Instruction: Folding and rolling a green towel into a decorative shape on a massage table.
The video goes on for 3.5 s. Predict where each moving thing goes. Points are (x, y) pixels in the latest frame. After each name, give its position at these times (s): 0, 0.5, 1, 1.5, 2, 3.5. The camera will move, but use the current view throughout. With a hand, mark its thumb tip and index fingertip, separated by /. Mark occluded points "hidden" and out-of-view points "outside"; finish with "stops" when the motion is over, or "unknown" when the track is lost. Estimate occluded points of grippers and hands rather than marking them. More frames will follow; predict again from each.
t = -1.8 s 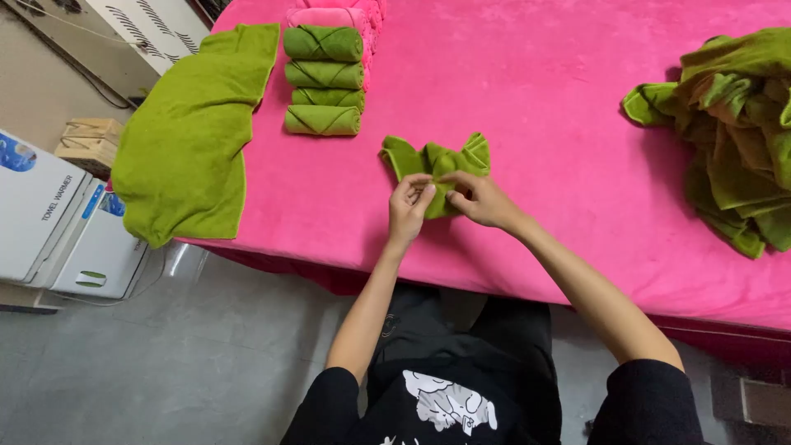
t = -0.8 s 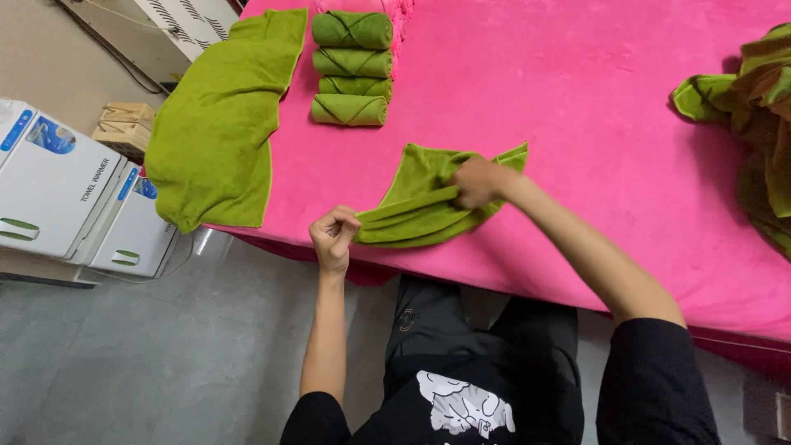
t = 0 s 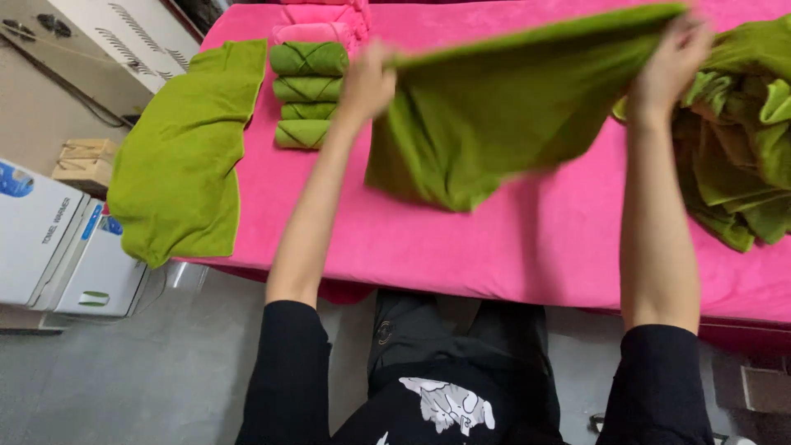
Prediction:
green towel: (494, 109) (487, 140) (476, 141) (474, 153) (470, 163) (474, 152)
left hand: (383, 71)/(398, 53) (434, 170)/(437, 141) (481, 184)/(484, 169) (420, 193)/(427, 191) (411, 173)/(403, 165) (397, 142)/(399, 139)
right hand: (695, 14)/(682, 37) (527, 158)/(529, 164) (491, 211)/(490, 196) (562, 193)/(558, 194) (537, 172)/(534, 165) (539, 139)/(542, 140)

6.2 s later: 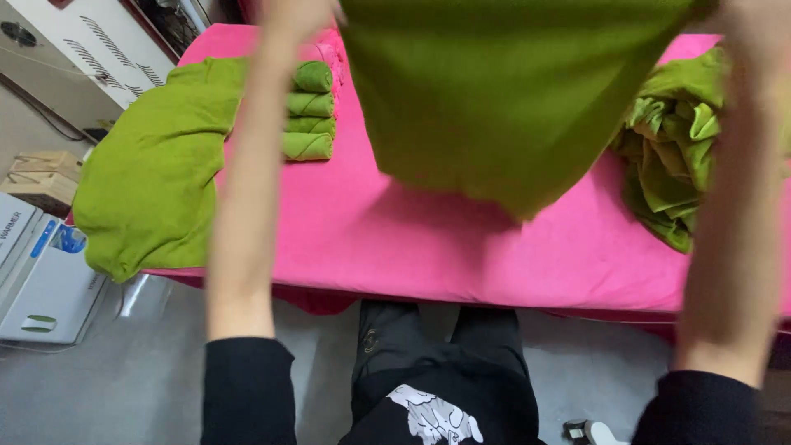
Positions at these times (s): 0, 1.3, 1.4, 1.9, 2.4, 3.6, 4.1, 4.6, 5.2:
green towel: (494, 93) (458, 184) (460, 194) (465, 247) (457, 208) stops
left hand: (338, 31)/(357, 29) (350, 278)/(358, 279) (345, 285)/(354, 288) (328, 347)/(338, 350) (379, 172)/(381, 171) (419, 148)/(412, 142) (419, 146)/(413, 140) (418, 146)/(413, 141) (410, 160)/(411, 154)
right hand: (686, 3)/(701, 17) (563, 299)/(558, 296) (570, 309)/(566, 307) (653, 400)/(640, 393) (546, 187)/(545, 184) (518, 140)/(520, 137) (521, 140)/(524, 136) stops

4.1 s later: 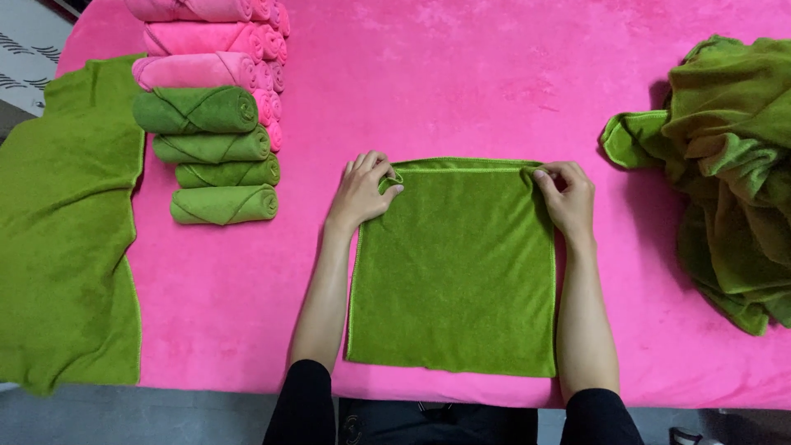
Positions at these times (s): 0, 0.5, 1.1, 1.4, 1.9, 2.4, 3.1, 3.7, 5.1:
left hand: (398, 190)/(390, 181) (396, 189)/(390, 180) (389, 200)/(390, 192) (384, 199)/(388, 190) (394, 199)/(395, 195) (401, 201)/(406, 197) (373, 202)/(384, 194) (386, 172)/(382, 171) (367, 154)/(361, 148)
right hand: (537, 172)/(541, 166) (540, 174)/(542, 166) (544, 173)/(547, 165) (544, 172)/(546, 164) (547, 169)/(551, 162) (544, 172)/(547, 162) (538, 176)/(540, 166) (541, 171)/(541, 167) (556, 166)/(560, 155)

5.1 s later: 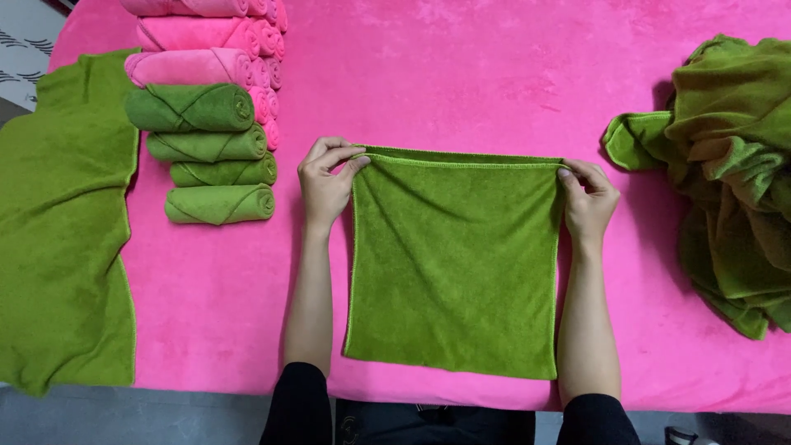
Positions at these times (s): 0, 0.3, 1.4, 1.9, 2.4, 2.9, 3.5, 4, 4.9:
green towel: (455, 260) (455, 259) (455, 257) (455, 258) (455, 258) (502, 243) (461, 337) (447, 269) (445, 252)
left hand: (368, 156)/(361, 149) (365, 157)/(365, 149) (355, 148)/(353, 141) (358, 147)/(357, 140) (349, 158)/(349, 151) (253, 227)/(243, 228) (292, 236)/(284, 223) (347, 161)/(349, 158) (428, 259)/(418, 233)
right hand: (560, 169)/(565, 158) (557, 168)/(564, 158) (577, 168)/(591, 158) (575, 167)/(590, 158) (595, 165)/(611, 156) outside (690, 226)/(722, 202) (562, 158)/(567, 149) (440, 245)/(446, 225)

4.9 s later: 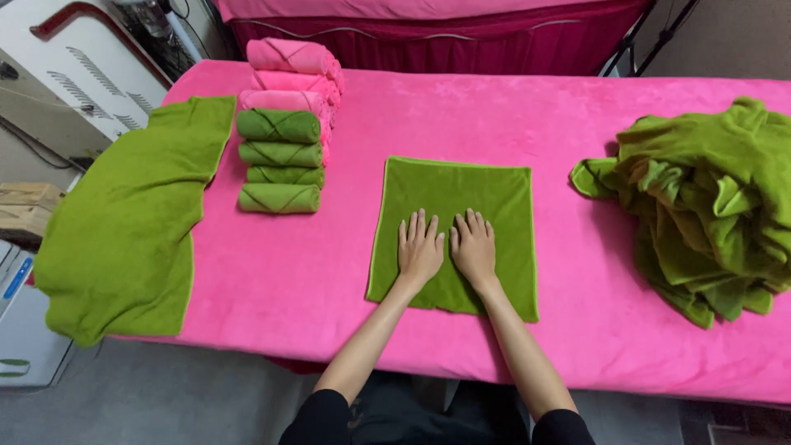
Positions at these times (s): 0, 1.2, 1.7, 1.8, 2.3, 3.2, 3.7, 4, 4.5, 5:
left hand: (443, 234)/(435, 217) (377, 302)/(384, 287) (377, 309)/(395, 297) (374, 308)/(392, 298) (368, 314)/(385, 308) (445, 296)/(437, 272) (455, 304)/(437, 271) (451, 300)/(436, 270) stops
right hand: (451, 227)/(457, 215) (542, 315)/(546, 307) (536, 319)/(538, 308) (543, 318)/(543, 307) (549, 327)/(547, 317) (457, 304)/(473, 278) (465, 299)/(490, 276) (460, 304)/(487, 278) (455, 308)/(484, 278) (472, 302)/(495, 280)

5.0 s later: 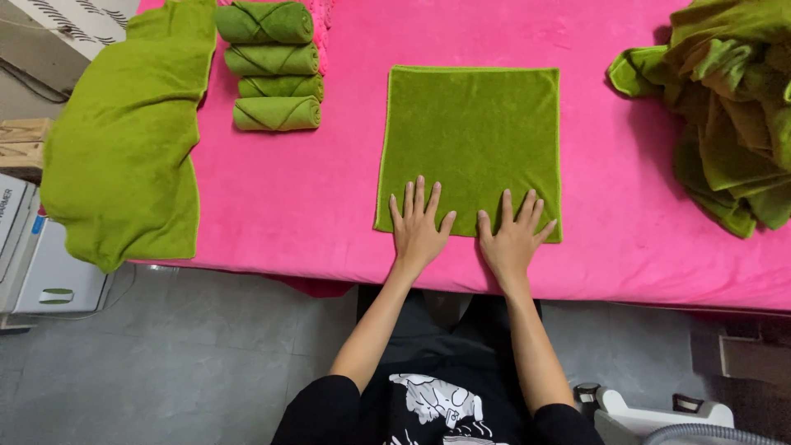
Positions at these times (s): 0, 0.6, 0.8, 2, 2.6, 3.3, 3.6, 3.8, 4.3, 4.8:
right hand: (479, 214)/(504, 191) (475, 217)/(505, 192) (475, 217)/(505, 192) (479, 219)/(505, 192) (469, 222)/(505, 192) (491, 218)/(506, 197) (492, 220)/(509, 202) (490, 205)/(510, 183) (473, 224)/(505, 190) (480, 239)/(508, 211)

